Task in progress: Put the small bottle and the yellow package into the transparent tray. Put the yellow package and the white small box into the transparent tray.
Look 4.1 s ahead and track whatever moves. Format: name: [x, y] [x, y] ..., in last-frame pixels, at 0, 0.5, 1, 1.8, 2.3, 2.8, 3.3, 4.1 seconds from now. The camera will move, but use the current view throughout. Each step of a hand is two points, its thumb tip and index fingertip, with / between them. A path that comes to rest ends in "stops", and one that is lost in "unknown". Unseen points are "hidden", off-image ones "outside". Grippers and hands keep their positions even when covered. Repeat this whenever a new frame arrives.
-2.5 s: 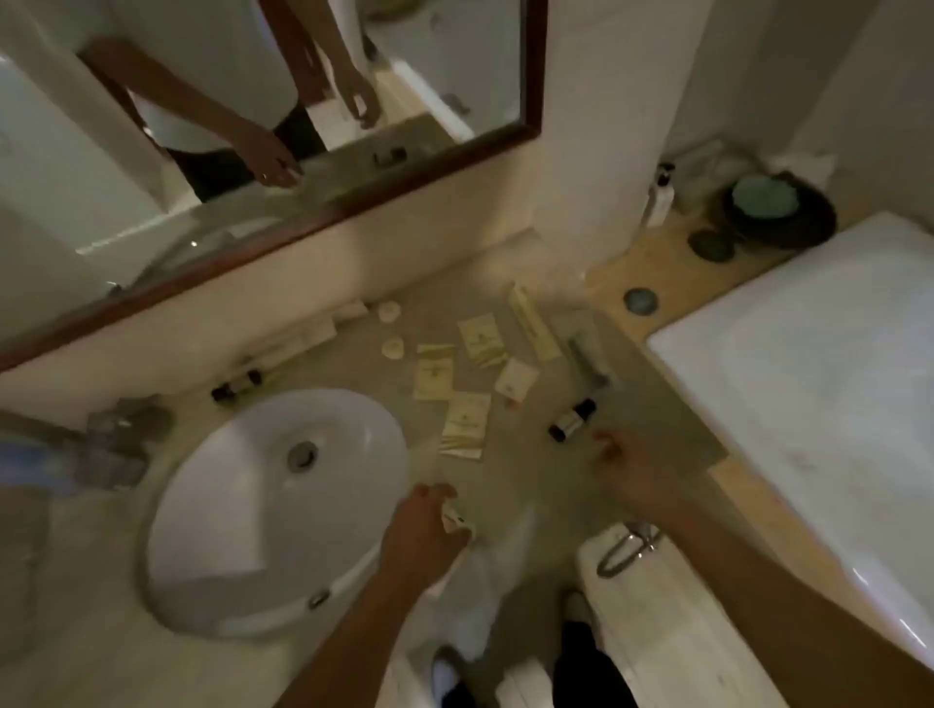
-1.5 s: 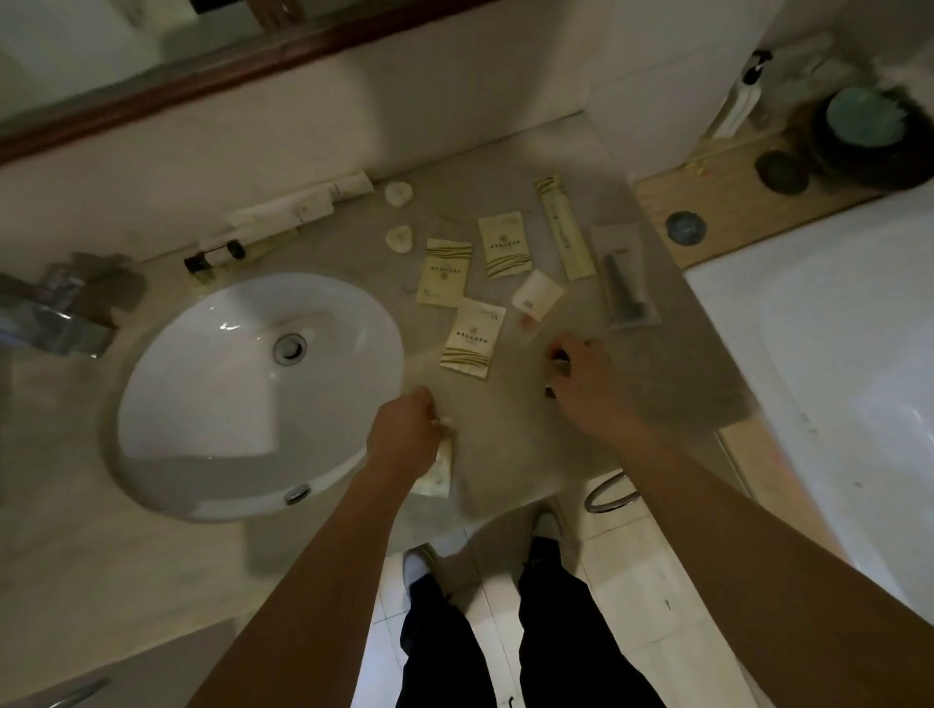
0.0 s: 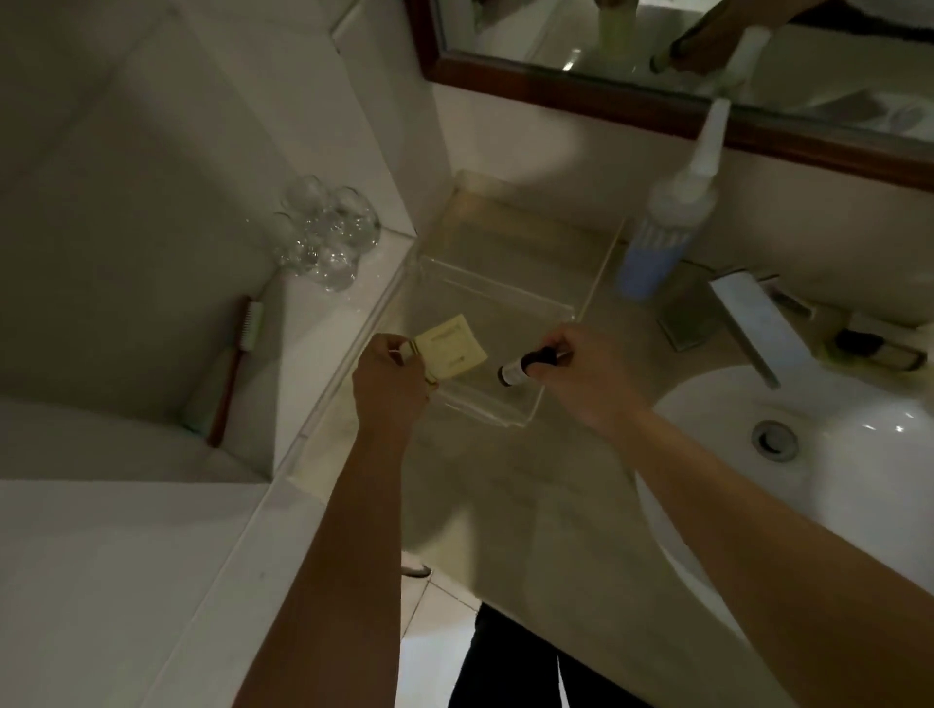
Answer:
small dark bottle with white label: [527, 365] [465, 372] [471, 380] stops
yellow sachet: [450, 347] [429, 336] [454, 326] hidden hidden hidden [450, 352] [450, 352]
yellow striped sachet: outside outside outside outside outside outside outside [422, 330]
small white box: outside outside outside outside outside outside outside [499, 326]
left hand: [412, 354]/[414, 348] [392, 344]/[397, 326] [450, 348]/[448, 327] outside outside outside outside [398, 339]/[405, 316]
right hand: [528, 365]/[538, 355] [478, 375]/[476, 366] [503, 377]/[503, 357] outside outside outside outside [518, 324]/[519, 299]

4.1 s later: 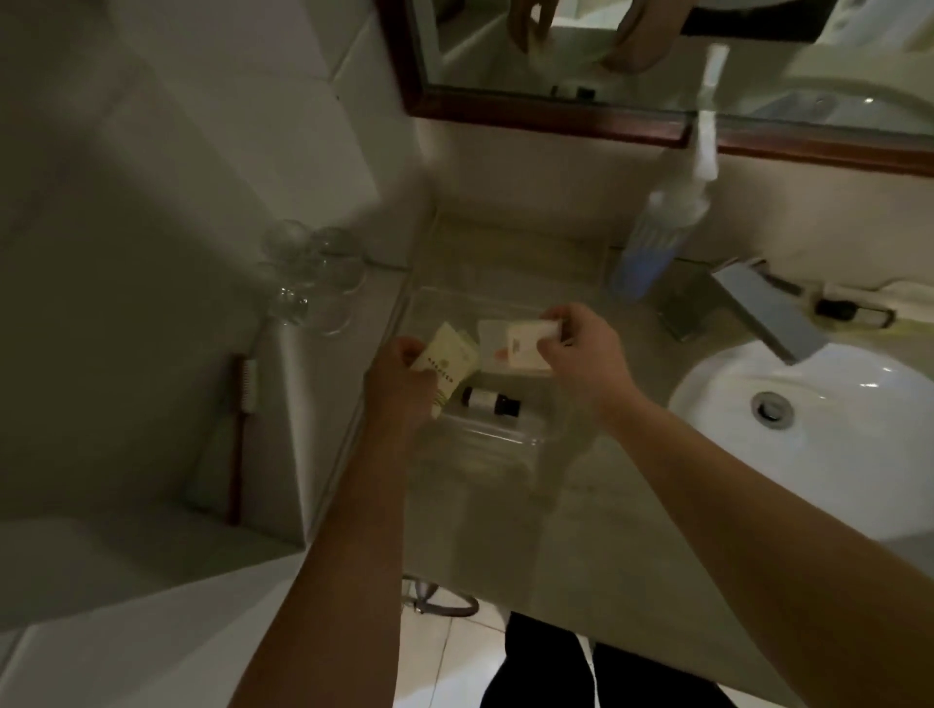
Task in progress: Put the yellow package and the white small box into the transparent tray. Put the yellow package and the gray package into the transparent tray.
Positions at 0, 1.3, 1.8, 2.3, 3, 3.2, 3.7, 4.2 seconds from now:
small dark bottle with white label: [492, 401] [492, 401] [487, 403] [505, 406] [532, 414] stops
yellow striped sachet: [444, 362] hidden hidden hidden [432, 384] stops
small white box: [525, 346] [484, 347] [477, 327] [472, 369] [475, 376] stops
left hand: [423, 375]/[426, 350] [457, 368]/[463, 341] [438, 352]/[455, 343] [445, 367]/[461, 348] [649, 356]/[652, 342] [915, 381]/[912, 371] outside outside
right hand: [545, 341]/[541, 316] [498, 364]/[480, 339] [491, 406]/[503, 378] [513, 400]/[494, 389] [739, 389]/[725, 362] outside outside outside

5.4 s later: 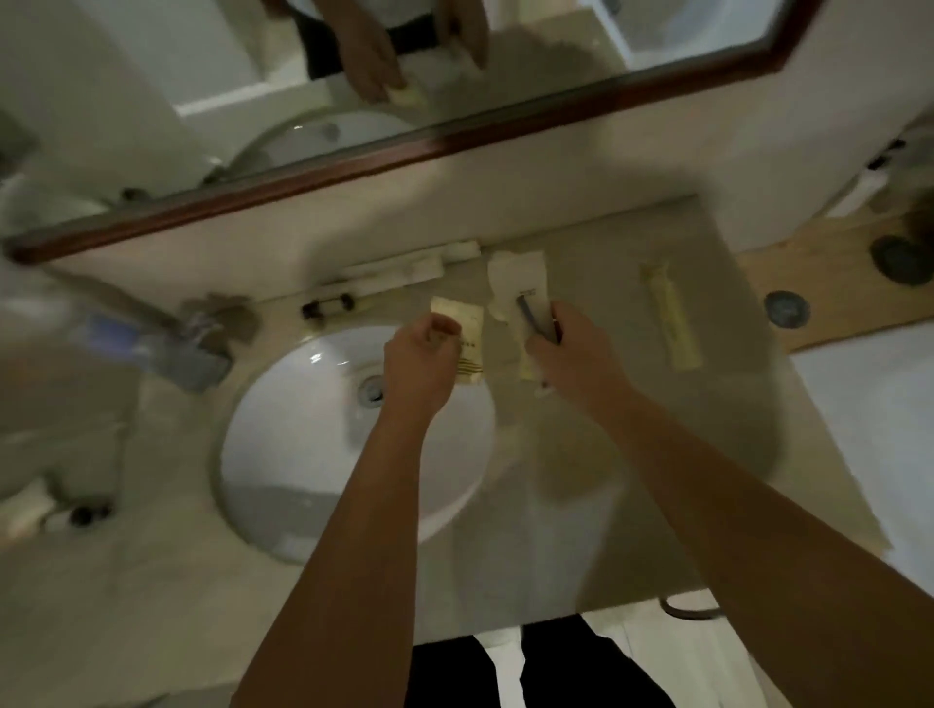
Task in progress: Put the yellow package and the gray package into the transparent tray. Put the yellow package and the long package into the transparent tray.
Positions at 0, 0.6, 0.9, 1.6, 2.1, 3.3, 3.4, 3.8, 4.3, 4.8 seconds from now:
yellow striped sachet: [457, 339] outside outside outside outside outside stops
gray translucent package: [525, 309] [13, 445] outside [7, 472] outside [35, 469] stops
long yellow striped package: [673, 315] [673, 315] [673, 315] [673, 315] [673, 315] [673, 315] [673, 315] [673, 315] [673, 315] [655, 304]
left hand: [450, 337]/[460, 329] outside outside outside outside outside outside [283, 365]/[280, 353] [552, 353]/[529, 322] [571, 348]/[541, 301]
right hand: [527, 335]/[531, 330] [8, 470]/[19, 466] outside [6, 484]/[10, 481] outside [20, 478]/[21, 464] [29, 462]/[32, 442] [336, 353]/[335, 328] [647, 335]/[656, 300] [657, 344]/[680, 293]

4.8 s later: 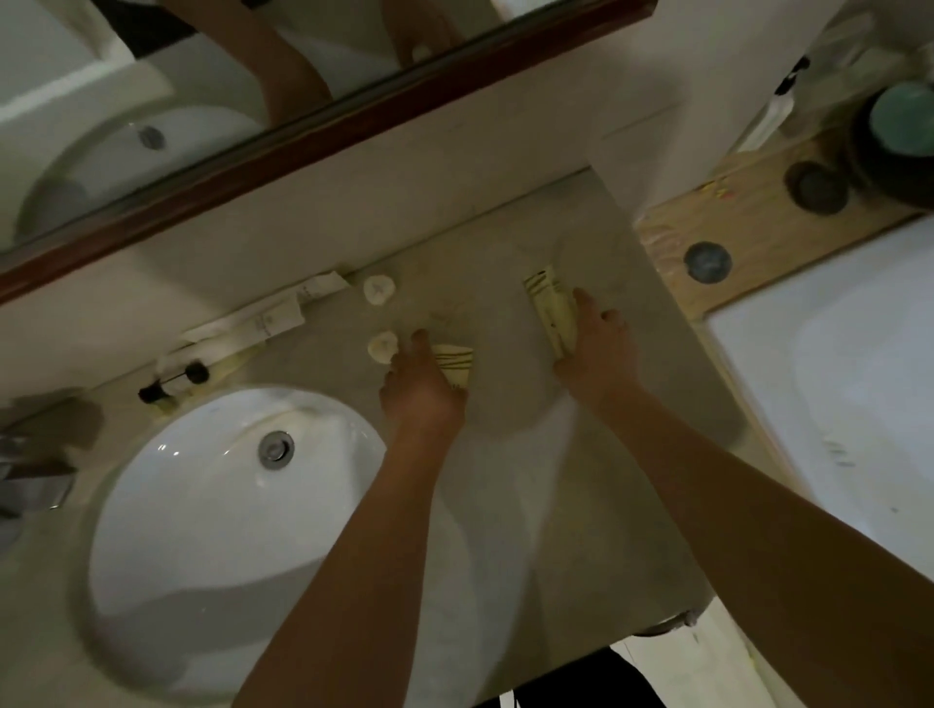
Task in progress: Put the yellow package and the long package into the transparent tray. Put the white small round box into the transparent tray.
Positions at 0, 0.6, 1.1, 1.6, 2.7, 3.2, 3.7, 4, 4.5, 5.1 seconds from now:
yellow striped sachet: [454, 369] [254, 440] outside outside outside outside outside stops
long yellow striped package: [555, 314] [312, 352] outside outside hidden hidden outside stops
small round white box: [382, 346] [382, 346] [382, 346] [382, 346] [382, 346] [382, 346] [382, 346] [382, 346] [382, 346] [362, 332]
left hand: [467, 385]/[424, 335] [237, 443]/[228, 405] outside outside outside outside outside outside [370, 369]/[364, 337] [373, 338]/[363, 316]
right hand: [562, 363]/[580, 297] [337, 383]/[337, 376] outside outside outside outside outside [54, 489]/[39, 448] [405, 347]/[399, 311] [391, 320]/[375, 280]

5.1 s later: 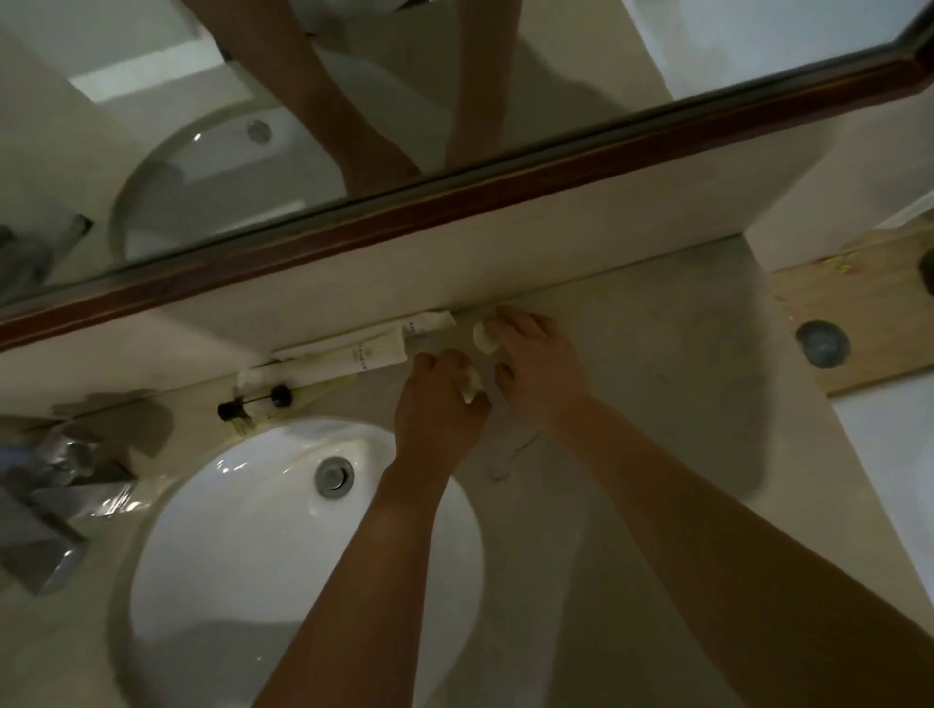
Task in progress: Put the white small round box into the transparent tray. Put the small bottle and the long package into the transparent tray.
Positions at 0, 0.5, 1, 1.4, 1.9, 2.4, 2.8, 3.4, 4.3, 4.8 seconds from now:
small round white box: [468, 382] [414, 374] [34, 513] outside hidden hidden hidden outside stops
small round white box: [486, 336] [471, 360] [121, 475] outside outside outside outside stops
small dark bottle with black cap: [255, 403] [255, 403] [255, 403] [255, 403] [255, 403] [255, 403] [255, 403] [255, 403] [256, 399] [9, 445]
long white package: [328, 365] [328, 365] [328, 365] [328, 365] [328, 365] [328, 365] [328, 365] [328, 365] [313, 377] [140, 409]
left hand: [482, 393]/[472, 365] [428, 383]/[419, 345] [62, 517]/[52, 486] outside outside outside outside [245, 436]/[245, 407] [245, 419]/[241, 400] [13, 457]/outside
right hand: [501, 373]/[489, 326] [463, 376]/[461, 348] [73, 512]/[82, 470] outside outside outside outside [349, 406]/[337, 372] [364, 385]/[365, 371] [176, 441]/[183, 444]

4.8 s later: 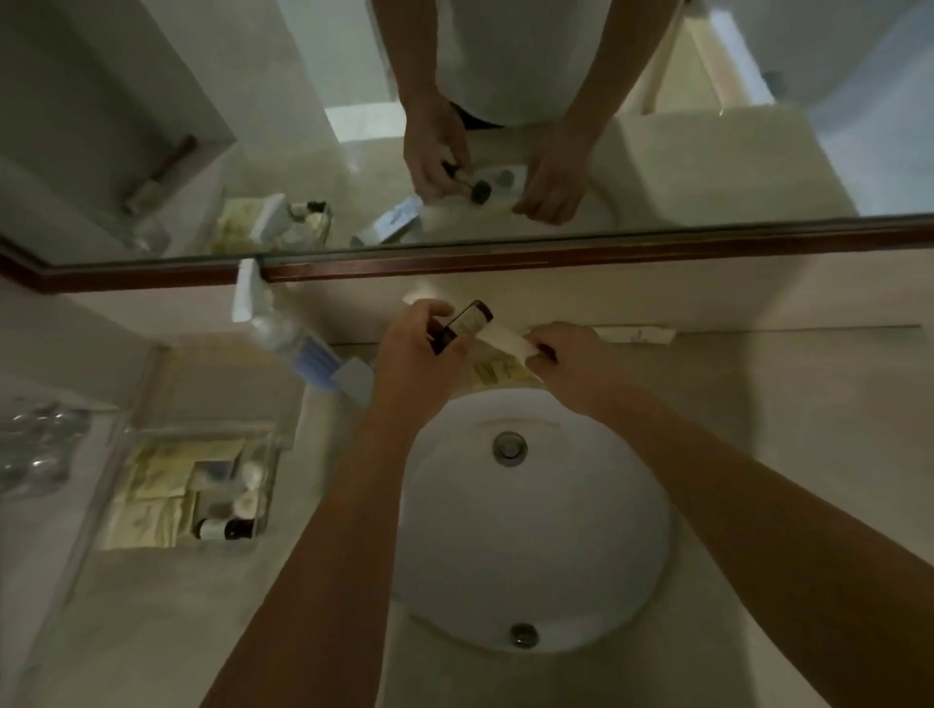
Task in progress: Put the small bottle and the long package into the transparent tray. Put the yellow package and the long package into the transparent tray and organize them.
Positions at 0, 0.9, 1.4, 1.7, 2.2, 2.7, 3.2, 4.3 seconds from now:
small dark bottle with black cap: [460, 326] [222, 497] [220, 498] [219, 503] [211, 508] [203, 513] stops
long white package: [493, 333] [219, 437] [189, 455] stops
long yellow package: [499, 372] [499, 372] [499, 372] [499, 372] [499, 372] [499, 372] [547, 362] [487, 326]
long white package: [613, 334] [613, 334] [613, 334] [613, 334] [613, 334] [613, 334] [588, 343] [529, 314]
left hand: [472, 332]/[456, 313] [206, 506]/[203, 492] [198, 504]/[199, 490] [192, 505]/[199, 494] [195, 487]/[205, 478] [413, 380]/[423, 368] [534, 377]/[529, 354] [469, 361]/[461, 364]
right hand: [534, 355]/[532, 359] [242, 457]/[236, 451] [218, 456]/[199, 446] [212, 477]/[193, 470] [225, 463]/[213, 446] [472, 366]/[461, 355] [624, 362]/[617, 323] [541, 351]/[542, 355]

